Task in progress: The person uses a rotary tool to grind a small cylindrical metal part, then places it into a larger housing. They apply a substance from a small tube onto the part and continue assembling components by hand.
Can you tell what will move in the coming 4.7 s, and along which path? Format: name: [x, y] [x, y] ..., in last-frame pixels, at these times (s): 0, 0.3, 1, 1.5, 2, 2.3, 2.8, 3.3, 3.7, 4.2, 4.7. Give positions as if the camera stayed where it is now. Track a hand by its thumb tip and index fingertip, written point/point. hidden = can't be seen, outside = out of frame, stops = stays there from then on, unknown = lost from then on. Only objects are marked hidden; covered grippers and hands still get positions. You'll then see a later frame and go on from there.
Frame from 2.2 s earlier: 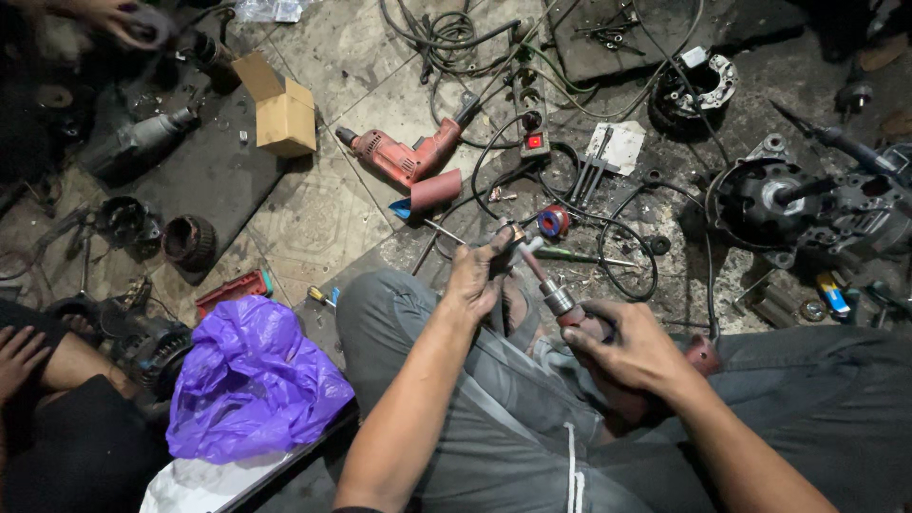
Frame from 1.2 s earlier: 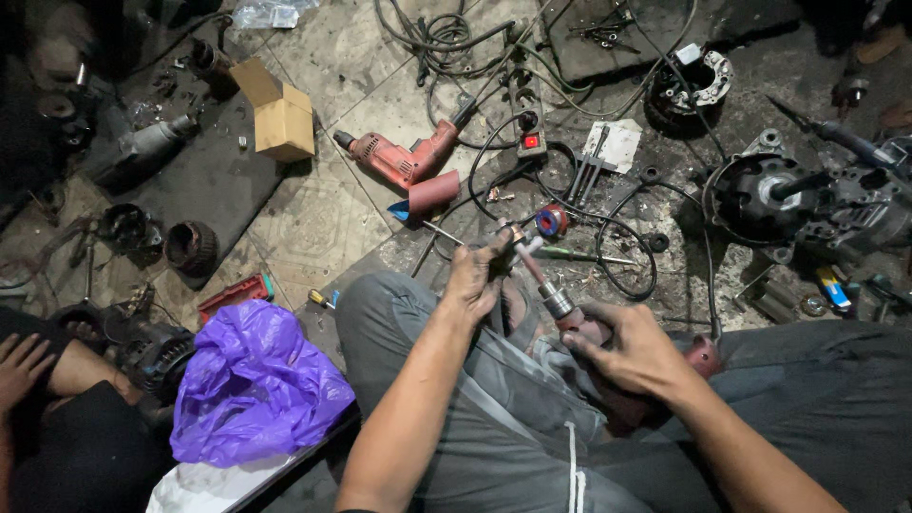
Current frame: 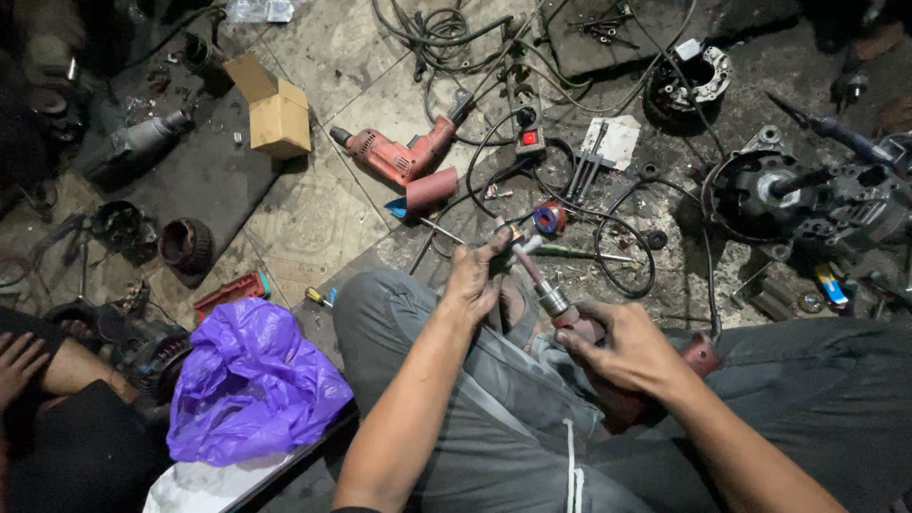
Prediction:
maroon electric drill with grinding bit: [594, 348] [593, 349] [622, 373] [690, 320] [682, 310] [672, 317] [669, 303] [669, 247] [642, 248] [622, 276] [617, 218]
small cylindrical copper slip ring: [506, 238] [504, 237] [461, 234] [506, 260] [569, 292] [547, 259] [573, 296] [628, 315] [602, 326] hidden hidden
left hand: [504, 235]/[509, 237] [501, 233]/[507, 237] [438, 214]/[451, 213] [470, 241]/[512, 240] [493, 276]/[537, 269] [519, 262]/[546, 246] [588, 286]/[597, 275] [666, 344]/[659, 289] [612, 343]/[610, 283] [879, 171]/[860, 138] [801, 186]/[789, 183]
right hand: [563, 340]/[565, 318] [559, 339]/[567, 323] [589, 370]/[590, 328] [700, 291]/[689, 267] [694, 283]/[684, 263] [677, 285]/[672, 264] [680, 265]/[676, 248] [711, 182]/[676, 188] [653, 198]/[648, 194] [634, 194]/[622, 194] [634, 203]/[622, 204]

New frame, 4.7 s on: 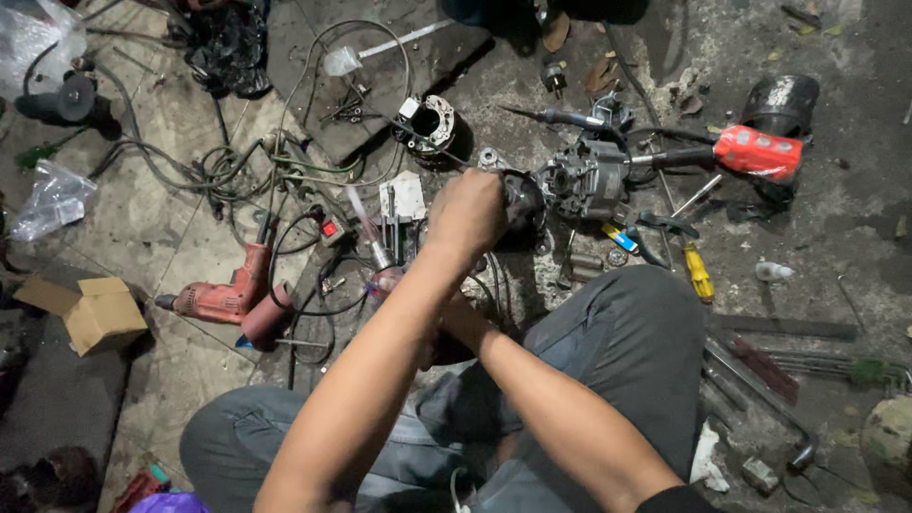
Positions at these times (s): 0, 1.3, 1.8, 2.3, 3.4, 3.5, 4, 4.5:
maroon electric drill with grinding bit: [388, 289] [392, 296] [393, 295] [392, 297] [405, 292] [396, 295] [301, 328] [116, 390]
left hand: [496, 206]/[489, 206] [509, 213]/[495, 179] [506, 214]/[494, 182] [508, 213]/[496, 180] [428, 392]/[409, 343] [414, 403]/[390, 343] [294, 388]/[295, 350] [110, 401]/[125, 390]
right hand: [386, 275]/[394, 271] [387, 288]/[398, 283] [374, 285]/[381, 281] [372, 282]/[379, 283] [373, 255]/[370, 266] [359, 260]/[358, 273] [233, 332]/[257, 306] [315, 321]/[326, 280]

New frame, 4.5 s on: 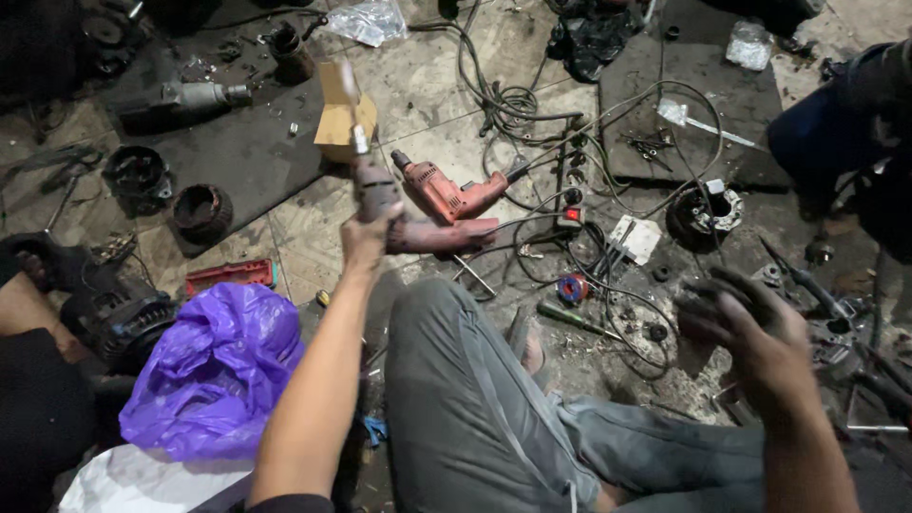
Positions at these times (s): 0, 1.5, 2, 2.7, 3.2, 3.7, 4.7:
maroon electric drill with grinding bit: [378, 197] [356, 272] [386, 278] stops
left hand: [397, 205]/[393, 204] [371, 277]/[337, 278] [418, 195]/[394, 196] [739, 199]/[742, 181] [782, 334]/[797, 282] [781, 323]/[794, 286] [783, 314]/[794, 288]

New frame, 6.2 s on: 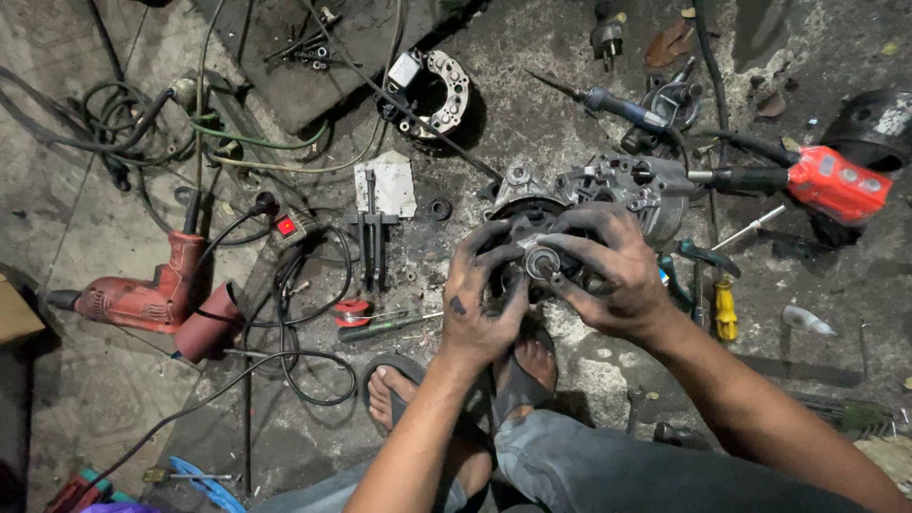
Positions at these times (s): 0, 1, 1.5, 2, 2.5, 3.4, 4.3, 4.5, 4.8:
small cylindrical copper slip ring: [542, 262] [542, 260] [544, 260] [545, 262] [543, 260] [626, 285] [570, 309] [579, 321] [608, 346]
left hand: [526, 283]/[516, 248] [538, 289]/[529, 238] [539, 285]/[529, 238] [545, 283]/[530, 238] [535, 291]/[524, 238] [515, 314]/[506, 270] [576, 401]/[562, 346] [580, 401]/[568, 344] [612, 425]/[600, 366]
right hand: [545, 278]/[545, 239] [598, 264]/[606, 210] [594, 271]/[607, 213] [584, 256]/[584, 233] [556, 285]/[559, 235] [634, 304]/[635, 239] [596, 318]/[571, 294] [608, 327]/[580, 297] [625, 360]/[622, 313]

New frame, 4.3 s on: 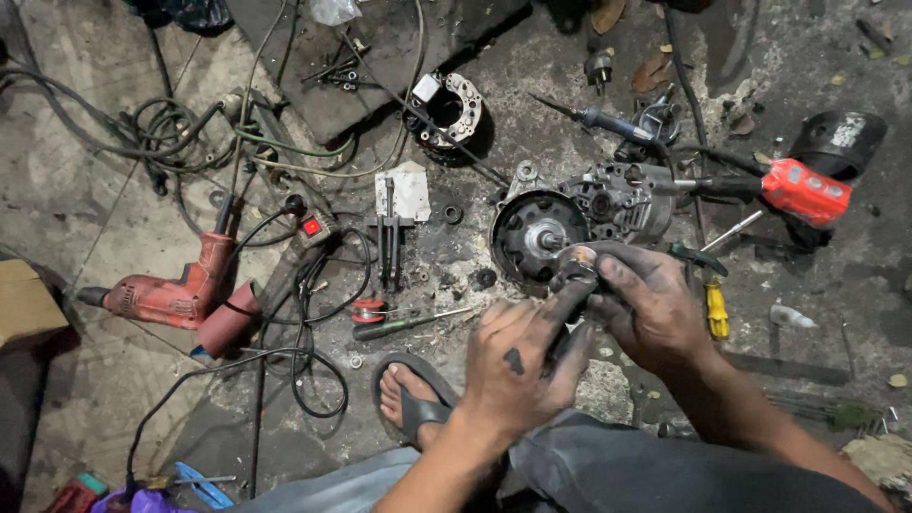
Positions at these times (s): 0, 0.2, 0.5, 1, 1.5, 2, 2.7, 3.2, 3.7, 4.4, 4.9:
small cylindrical copper slip ring: [579, 265] [587, 277] [612, 304] [861, 344] [700, 332] [561, 349] [423, 389] [396, 414] [357, 466] [330, 468] [335, 472]
blue and yellow glue tube: hidden hidden hidden [684, 339] [684, 339] [684, 339] [684, 339] [654, 296] [413, 428] [394, 396] [408, 386]
left hand: [587, 339]/[575, 284] [590, 346]/[578, 291] [618, 373]/[606, 320] [656, 399]/[641, 391] [651, 366]/[641, 321] [574, 364]/[555, 329] [427, 390]/[429, 362] [424, 414]/[426, 391] [391, 460]/[393, 425] [370, 464]/[356, 412] [387, 468]/[380, 431]
right hand: [601, 275]/[577, 263] [612, 279]/[585, 264] [627, 314]/[623, 280] [872, 356]/[871, 329] [700, 356]/[719, 315] [644, 358]/[649, 318] [684, 343]/[705, 322] [669, 316]/[666, 275] [396, 510]/[372, 444] [403, 472]/[371, 412] [411, 473]/[404, 413]

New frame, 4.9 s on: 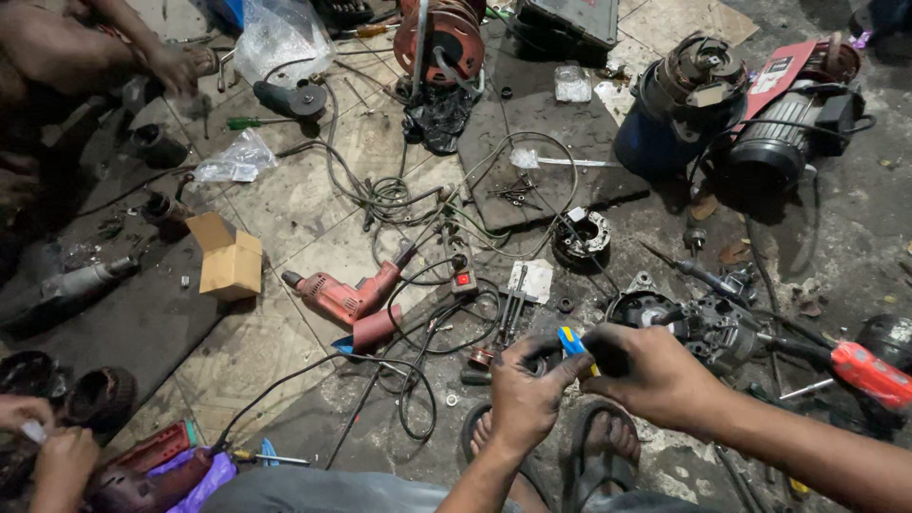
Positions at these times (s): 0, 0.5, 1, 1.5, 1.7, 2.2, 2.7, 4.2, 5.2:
small cylindrical copper slip ring: [539, 365] [531, 364] [551, 357] [539, 367] [538, 364] [560, 372] [559, 373] [576, 384] [581, 391]
blue and yellow glue tube: [576, 349] [579, 346] [584, 337] [578, 356] [582, 354] [586, 355] hidden [598, 345] [609, 359]
left hand: [585, 360]/[575, 348] [573, 347]/[557, 326] [536, 334]/[554, 327] [574, 354]/[568, 347] [572, 358]/[567, 353] [600, 375]/[590, 359] [597, 376]/[587, 366] [602, 378]/[589, 349] [606, 392]/[596, 358]
right hand: [582, 388]/[583, 351] [592, 378]/[586, 334] [609, 362]/[588, 313] [602, 387]/[584, 335] [603, 388]/[578, 326] [605, 406]/[581, 330] [606, 397]/[576, 329] [614, 396]/[603, 373] [622, 360]/[620, 324]

